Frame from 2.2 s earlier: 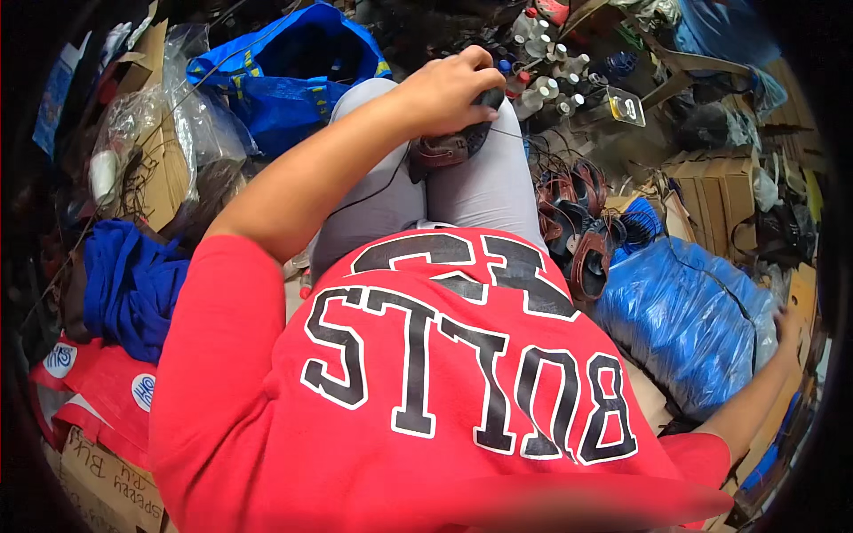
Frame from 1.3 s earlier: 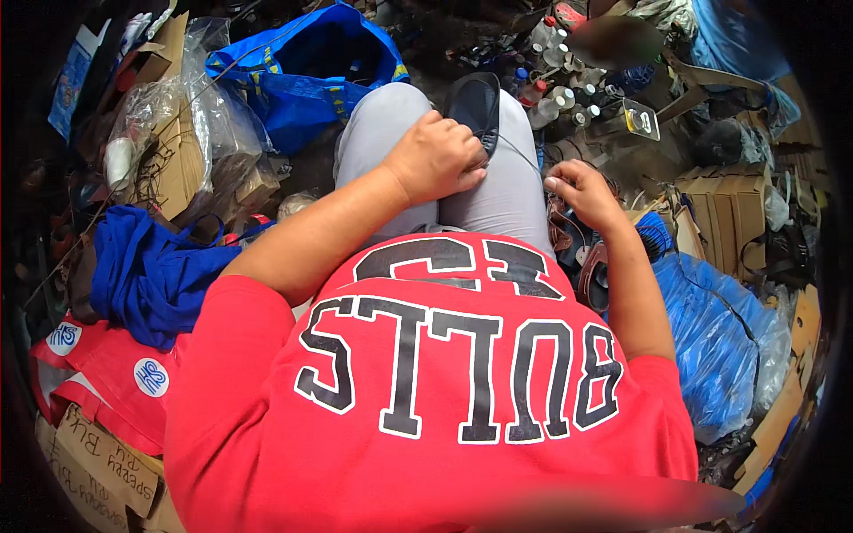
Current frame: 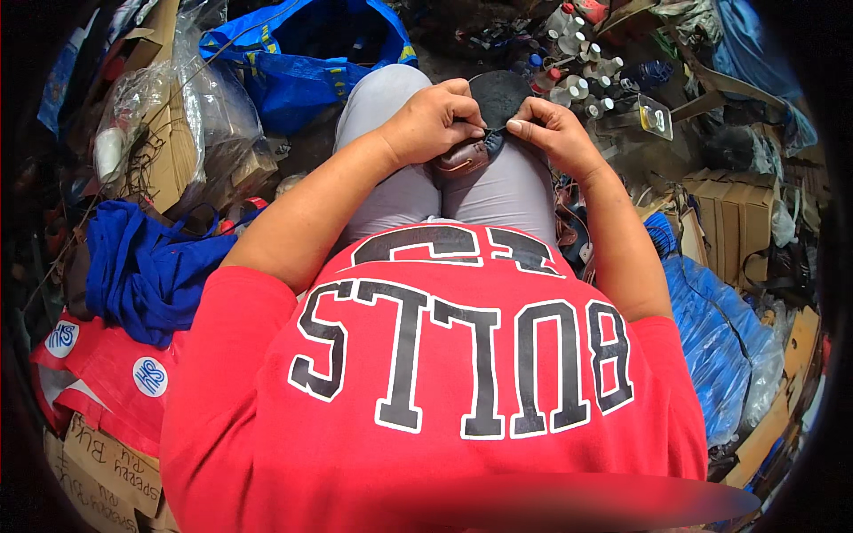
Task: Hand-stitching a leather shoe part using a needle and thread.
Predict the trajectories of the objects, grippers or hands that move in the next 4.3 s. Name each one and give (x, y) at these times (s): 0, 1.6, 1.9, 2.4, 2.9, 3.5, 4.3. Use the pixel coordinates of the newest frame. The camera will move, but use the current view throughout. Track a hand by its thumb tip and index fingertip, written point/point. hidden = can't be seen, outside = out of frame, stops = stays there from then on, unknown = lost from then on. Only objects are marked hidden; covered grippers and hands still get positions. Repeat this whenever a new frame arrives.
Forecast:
black stitching thread with needles: (496, 129) (509, 134) (507, 133) (508, 131) (505, 137) (499, 136) (514, 131)
left hand: (475, 134)/(481, 128) (493, 129)/(495, 125) (495, 129)/(497, 126) (496, 130)/(498, 127) (490, 133)/(498, 130) (481, 135)/(499, 131) (483, 115)/(502, 111)
right hand: (508, 128)/(518, 132) (524, 134)/(518, 125) (515, 136)/(511, 127) (521, 135)/(513, 126) (512, 150)/(510, 136) (521, 147)/(507, 144) (526, 126)/(523, 119)

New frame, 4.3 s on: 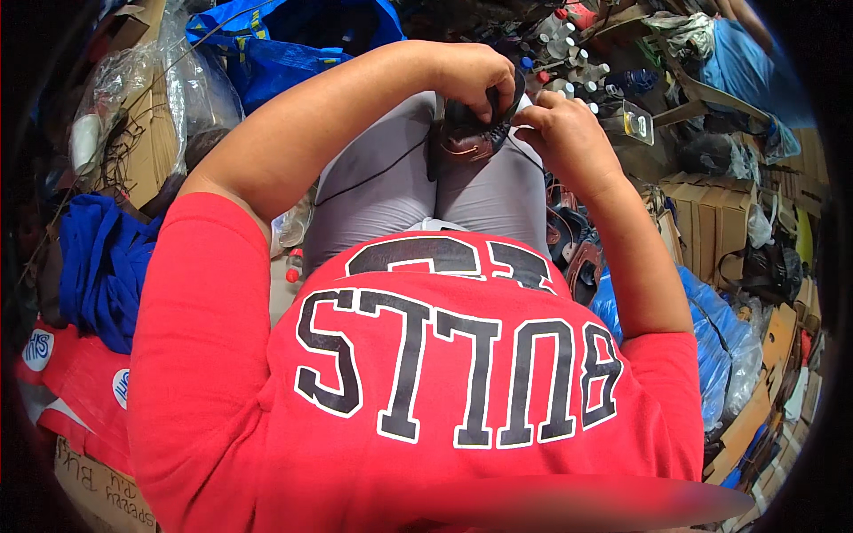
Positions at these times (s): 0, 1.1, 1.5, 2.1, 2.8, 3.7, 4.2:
right hand: (525, 129)/(522, 122) (513, 147)/(509, 138) (525, 129)/(513, 130) (523, 126)/(519, 125) (503, 120)/(502, 111) (543, 132)/(531, 111) (527, 138)/(522, 127)

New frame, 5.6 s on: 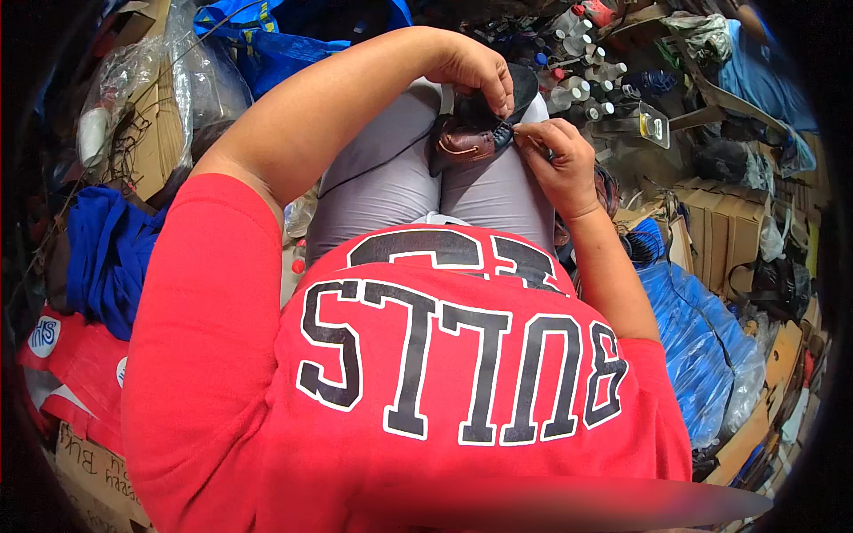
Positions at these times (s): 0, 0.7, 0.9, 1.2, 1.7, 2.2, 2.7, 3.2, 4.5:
black stitching thread with needles: (513, 128) (512, 131) (510, 129) (511, 130) (511, 132) (521, 134) (525, 141) (527, 125) (524, 137)
left hand: (501, 119)/(506, 120) (478, 120)/(489, 112) (470, 120)/(484, 115) (469, 121)/(483, 117) (490, 120)/(504, 113) (503, 116)/(510, 100) (493, 101)/(493, 80) (432, 85)/(440, 78) (427, 144)/(429, 103)
right hand: (522, 142)/(519, 130) (521, 148)/(518, 135) (522, 147)/(517, 135) (526, 142)/(519, 134) (531, 119)/(517, 119) (533, 129)/(533, 127) (548, 120)/(539, 123) (653, 114)/(638, 98) (594, 166)/(607, 130)

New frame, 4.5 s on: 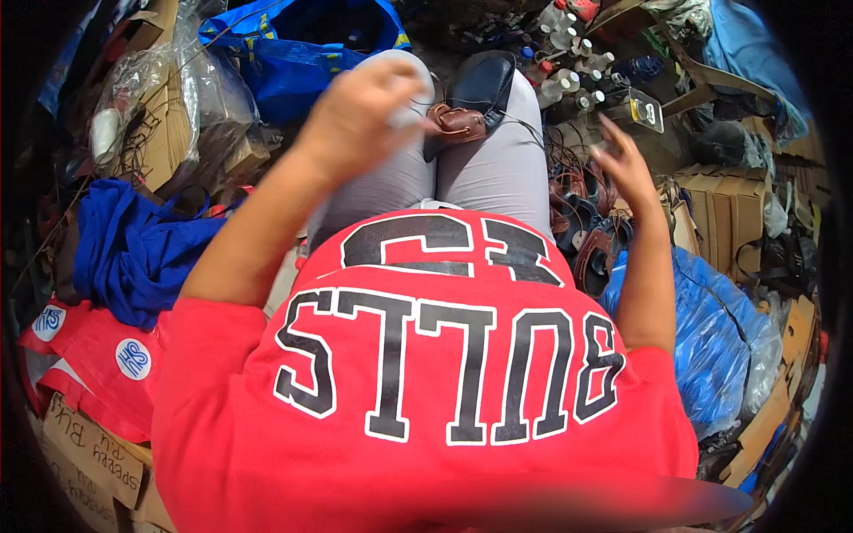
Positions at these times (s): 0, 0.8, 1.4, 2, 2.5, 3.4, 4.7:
black and brown leather shoe: (473, 101) (487, 105) (484, 117) (479, 104) stops
black stitching thread with needles: (517, 123) (522, 134) (510, 119) (523, 148) (522, 123) (532, 134) (555, 93)
left hand: (421, 127)/(421, 88) (477, 161)/(470, 138) (507, 120)/(524, 75) (479, 84)/(490, 40) (386, 87)/(368, 84) (351, 43)/(340, 41) (169, 84)/(167, 80)
right hand: (590, 151)/(602, 116) (501, 104)/(520, 97) (505, 136)/(516, 136) (569, 144)/(562, 140) (575, 113)/(571, 124) (571, 163)/(565, 150) (573, 76)/(567, 70)

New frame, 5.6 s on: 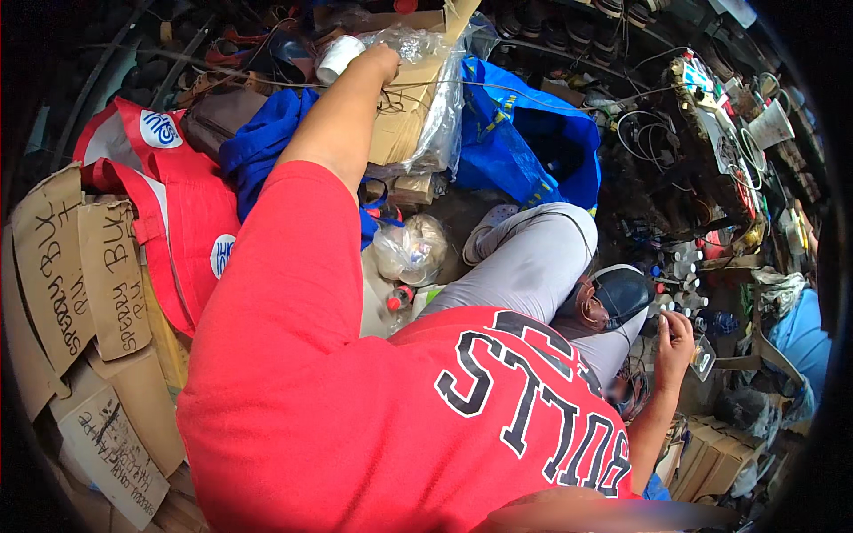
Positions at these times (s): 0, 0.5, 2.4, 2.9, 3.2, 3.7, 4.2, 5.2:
black and brown leather shoe: (612, 297) (612, 297) (550, 213) (549, 212) (550, 210) (552, 208) (548, 203) (557, 210)
black stitching thread with needles: (646, 330) (654, 297) (564, 243) stops
black-handled awl: hidden (392, 13) (586, 266) (583, 265) (581, 265) (569, 243) (611, 270) (589, 263)
left hand: (380, 76)/(393, 68) (409, 18)/(389, 8) (554, 250)/(559, 229) (555, 250)/(559, 230) (555, 251)/(559, 232) (550, 255)/(559, 240) (551, 244)/(555, 228) (555, 252)/(563, 231)
right hand: (664, 319)/(664, 313) (675, 302)/(675, 290) (577, 271)/(580, 247) (574, 268)/(576, 246) (573, 268)/(573, 248) (577, 256)/(567, 245) (598, 282)/(593, 265) (583, 267)/(581, 250)

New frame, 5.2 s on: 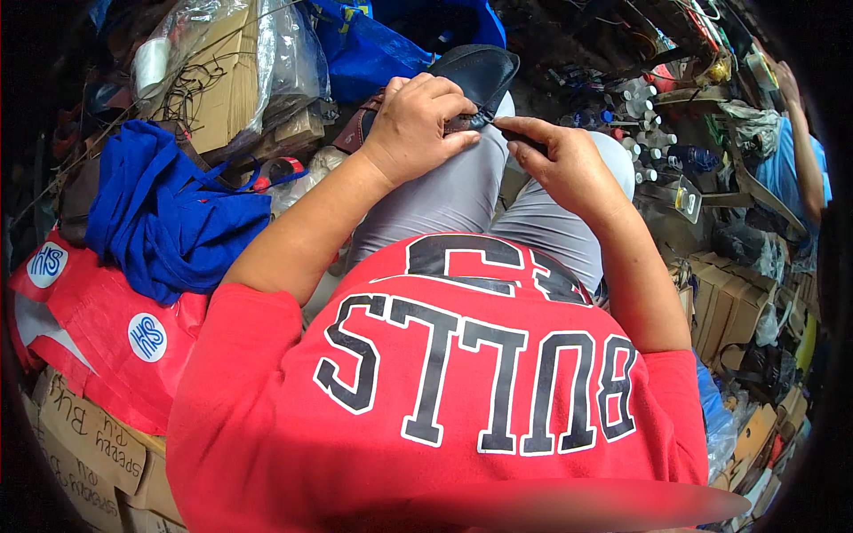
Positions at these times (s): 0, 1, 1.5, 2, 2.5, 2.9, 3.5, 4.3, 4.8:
black and brown leather shoe: (453, 88) (449, 84) (441, 83) (430, 73) (449, 83) stops
black-handled awl: (520, 139) (505, 144) (500, 117) (480, 125) (517, 137) (513, 138) (508, 130) (511, 132) (501, 135)
left hand: (470, 139)/(471, 110) (469, 133)/(466, 110) (464, 141)/(462, 118) (448, 121)/(441, 103) (460, 135)/(460, 106) (464, 134)/(467, 106) (462, 137)/(459, 103) (464, 136)/(458, 101) (468, 129)/(459, 102)
right hand: (512, 147)/(503, 126) (499, 150)/(490, 126) (492, 123)/(464, 103) (474, 133)/(476, 115) (513, 151)/(507, 129) (504, 149)/(499, 127) (505, 143)/(497, 123) (504, 143)/(499, 127) (496, 145)/(495, 126)

